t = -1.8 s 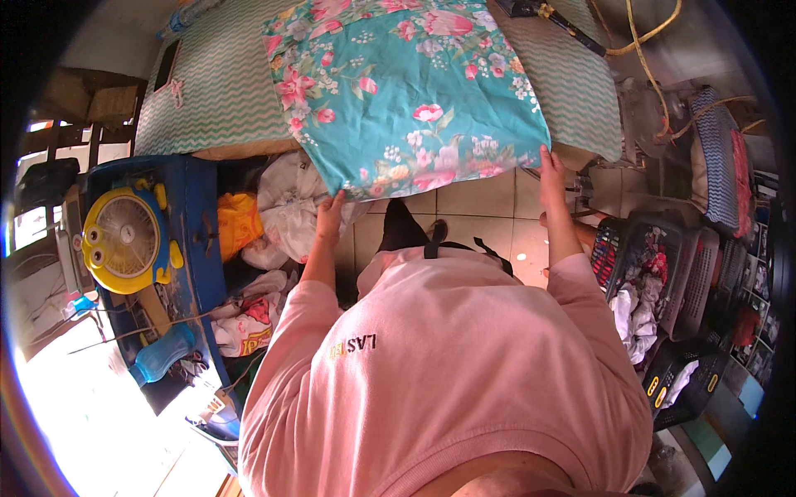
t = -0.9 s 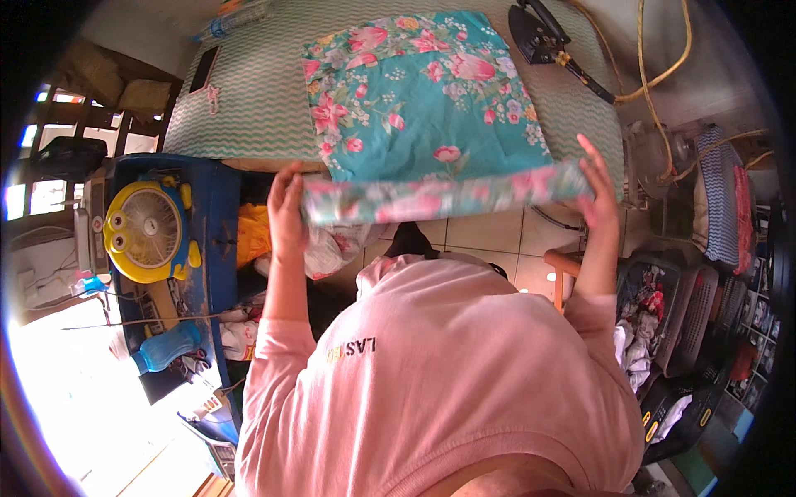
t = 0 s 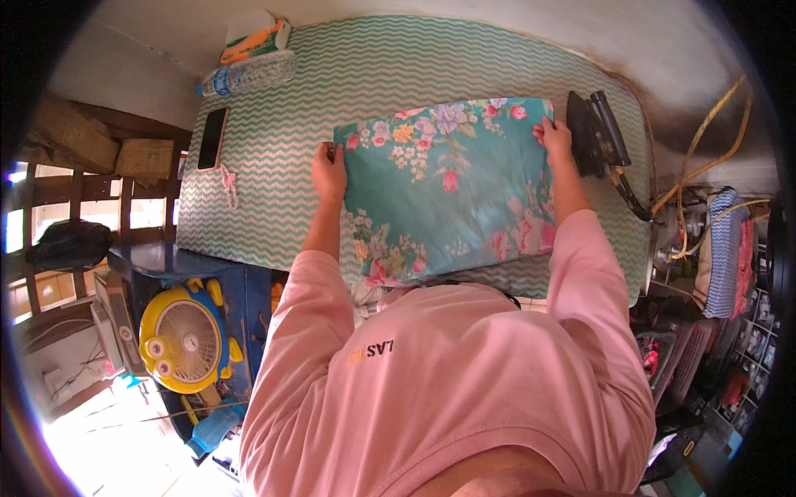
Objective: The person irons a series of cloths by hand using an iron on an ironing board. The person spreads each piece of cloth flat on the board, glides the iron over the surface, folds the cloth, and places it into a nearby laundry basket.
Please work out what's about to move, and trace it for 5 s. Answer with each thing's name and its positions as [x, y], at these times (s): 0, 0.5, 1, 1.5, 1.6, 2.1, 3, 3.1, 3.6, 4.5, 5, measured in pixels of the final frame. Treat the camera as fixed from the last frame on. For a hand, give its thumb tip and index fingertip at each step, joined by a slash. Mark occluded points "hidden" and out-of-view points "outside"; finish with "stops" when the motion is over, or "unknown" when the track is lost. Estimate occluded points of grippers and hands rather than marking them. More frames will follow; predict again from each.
teal floral cloth: [448, 186] [447, 189] [448, 190] [448, 190] [448, 190] [448, 190] [448, 190] [448, 190] [463, 183] [508, 131] [484, 158]
black steam iron: [595, 133] [584, 130] [582, 127] [447, 160] [412, 148] [428, 255] [552, 208] [575, 174] [607, 146] stops
left hand: [340, 147]/[334, 151] [352, 196]/[343, 197] [366, 260]/[368, 266] [360, 260]/[361, 264] [358, 262]/[359, 266] [313, 222]/[304, 213] [395, 144]/[387, 127] [415, 127]/[409, 110] [462, 116]/[456, 106] [344, 56]/[346, 61] [398, 195]/[381, 168]
right hand: [540, 115]/[539, 120] [560, 104]/[575, 90] [579, 101]/[588, 105] [409, 142]/[433, 135] [372, 135]/[401, 128] [414, 289]/[420, 259] [532, 190]/[540, 183] [559, 144]/[567, 147] [558, 212]/[571, 198] [615, 56]/[610, 40] [570, 186]/[566, 159]

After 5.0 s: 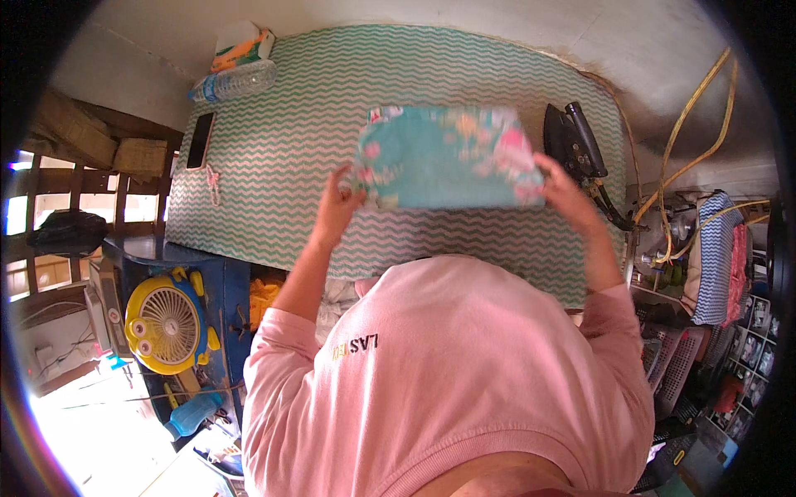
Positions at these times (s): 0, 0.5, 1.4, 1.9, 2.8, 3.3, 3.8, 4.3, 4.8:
teal floral cloth: [448, 158] [444, 171] [445, 165] [444, 166] [444, 166] [444, 166] [444, 170] [445, 34] [446, 161]
black steam iron: [572, 143] [572, 143] [572, 143] [571, 145] [383, 169] [491, 163] [559, 138] [557, 124] [557, 124]
left hand: [362, 192]/[349, 167] [367, 149]/[369, 154] [376, 143]/[369, 147] [374, 215]/[371, 217] [321, 199]/[321, 195] [410, 189]/[397, 158] [390, 136]/[369, 126] [331, 58]/[329, 46] [363, 196]/[364, 192]
right hand: [535, 185]/[533, 159] [516, 144]/[515, 145] [474, 156]/[479, 128] [570, 114]/[577, 126] [352, 170]/[375, 160] [470, 141]/[486, 139] [537, 92]/[543, 83] [563, 52]/[564, 40] [556, 140]/[562, 123]

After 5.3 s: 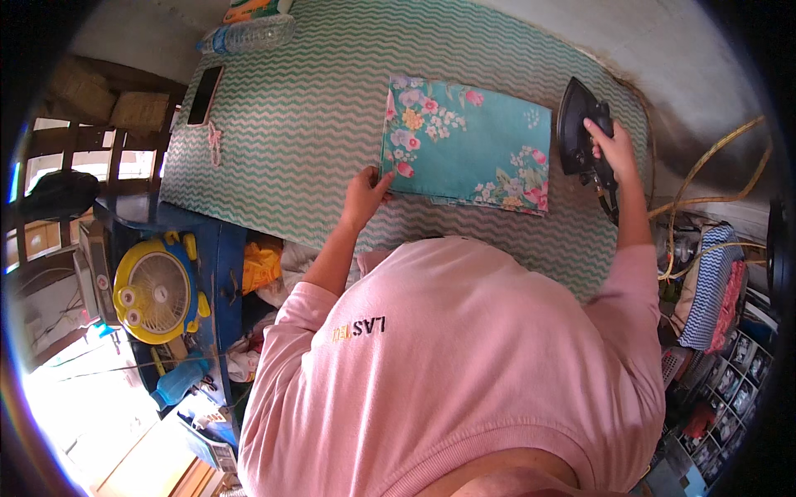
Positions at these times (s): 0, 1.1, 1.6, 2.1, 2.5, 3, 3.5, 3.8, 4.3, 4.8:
black steam iron: [585, 132] [537, 144] [574, 181] [587, 168] [587, 168] [587, 168] [587, 168] [586, 165] [535, 170] [423, 129]
left hand: [391, 173]/[386, 180] [389, 176]/[383, 176] [390, 176]/[379, 164] [424, 183]/[421, 178] [437, 212]/[443, 197] [439, 210]/[442, 188] [429, 198]/[427, 165] [390, 173]/[373, 157] [387, 177]/[385, 178] [347, 171]/[348, 169]
right hand: [586, 121]/[596, 133] [528, 117]/[544, 125] [569, 150]/[581, 160] [460, 197]/[453, 177] [458, 177]/[457, 172] [459, 190]/[455, 180] [512, 173]/[510, 151] [586, 139]/[594, 137] [536, 168]/[544, 153] [383, 118]/[409, 116]

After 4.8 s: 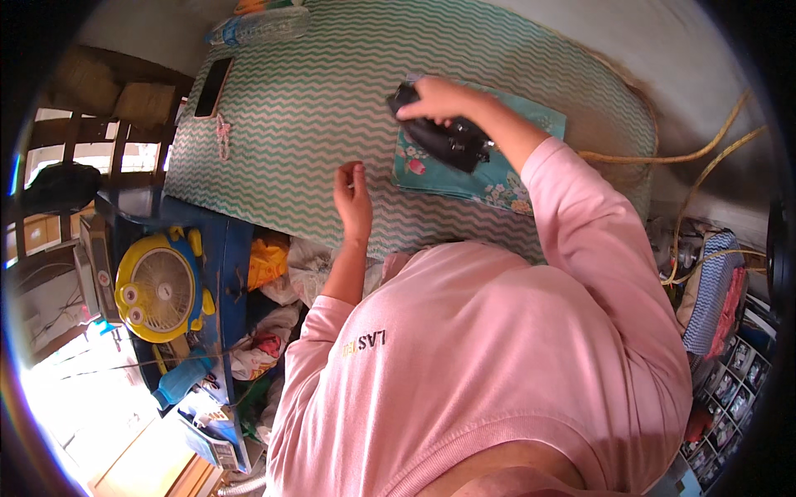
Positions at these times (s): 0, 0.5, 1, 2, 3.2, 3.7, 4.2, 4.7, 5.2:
teal floral cloth: [479, 149] [479, 149] [482, 148] [531, 430] [528, 472] stops
black steam iron: [440, 128] [528, 168] [606, 144] stops
black garment: hidden hidden hidden hidden [579, 379] [579, 379] [588, 364] [606, 397] [582, 424]
dark patterned garment: hidden hidden hidden [608, 349] [608, 349] [605, 361] [610, 366] stops
left hand: [362, 168]/[362, 166] [431, 182]/[429, 147] [391, 165]/[381, 156] [543, 395]/[547, 385] [592, 386]/[597, 382] [620, 384]/[622, 376] [617, 373]/[634, 361] [622, 362]/[626, 359] [597, 397]/[594, 390]
right hand: [401, 116]/[426, 115] [511, 140]/[525, 140] [597, 137]/[610, 135] [520, 467]/[515, 460] [488, 465]/[486, 466] [573, 420]/[580, 420] [570, 369]/[576, 363] [603, 430]/[602, 425] [585, 450]/[584, 442]

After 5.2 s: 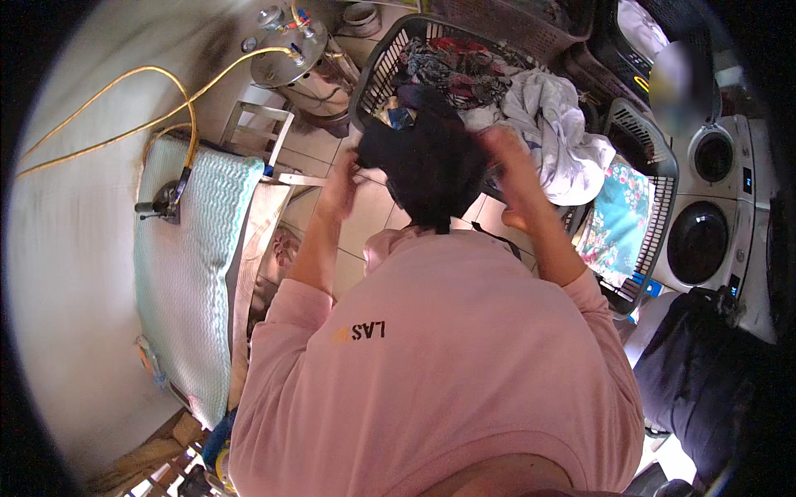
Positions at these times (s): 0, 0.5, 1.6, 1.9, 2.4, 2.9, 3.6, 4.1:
black garment: [425, 155] [431, 173] [478, 81] [478, 81] hidden hidden hidden hidden
cream and blue striped cloth: [397, 114] [397, 114] [398, 104] [415, 98] [456, 15] [538, 48] [525, 161] [416, 236]
red garment: [412, 137] [412, 137] [412, 137] [434, 128] [467, 86] [488, 89] stops
left hand: [352, 149]/[365, 144] [422, 199]/[437, 182] [380, 115]/[377, 120] [381, 120]/[377, 124] [375, 120]/[373, 125] [379, 117]/[371, 118] [525, 136]/[537, 146] [371, 294]/[364, 277]
right hand: [488, 136]/[475, 139] [438, 218]/[429, 163] [414, 118]/[419, 97] [443, 95]/[448, 97] [548, 10]/[538, 4] [655, 36]/[656, 32] [554, 208]/[537, 194] [440, 145]/[423, 144]

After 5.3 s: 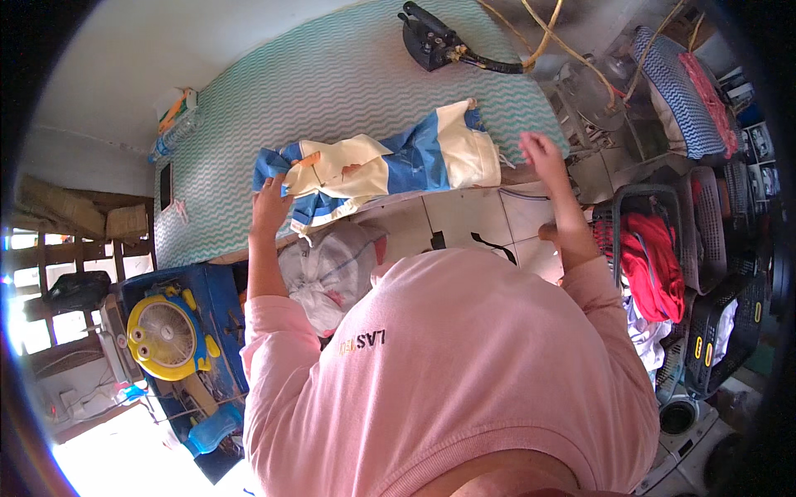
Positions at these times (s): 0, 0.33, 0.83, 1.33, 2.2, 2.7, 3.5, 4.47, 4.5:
cream and blue striped cloth: [379, 168] [373, 165] [347, 165] [415, 134] [419, 125] [471, 141] [369, 125] [445, 160] [453, 161]
left hand: [288, 193]/[283, 174] [258, 159]/[260, 151] [226, 149]/[225, 140] [272, 226]/[260, 211] [204, 117]/[201, 113] [302, 109]/[299, 117] [334, 79]/[339, 74] [451, 142]/[456, 128] [482, 159]/[488, 143]
right hand: [524, 139]/[520, 135] [473, 115]/[473, 100] [445, 123]/[442, 104] outside [717, 116]/[719, 124] [682, 132]/[685, 119] [338, 64]/[342, 58] [546, 166]/[544, 138] [553, 174]/[552, 139]

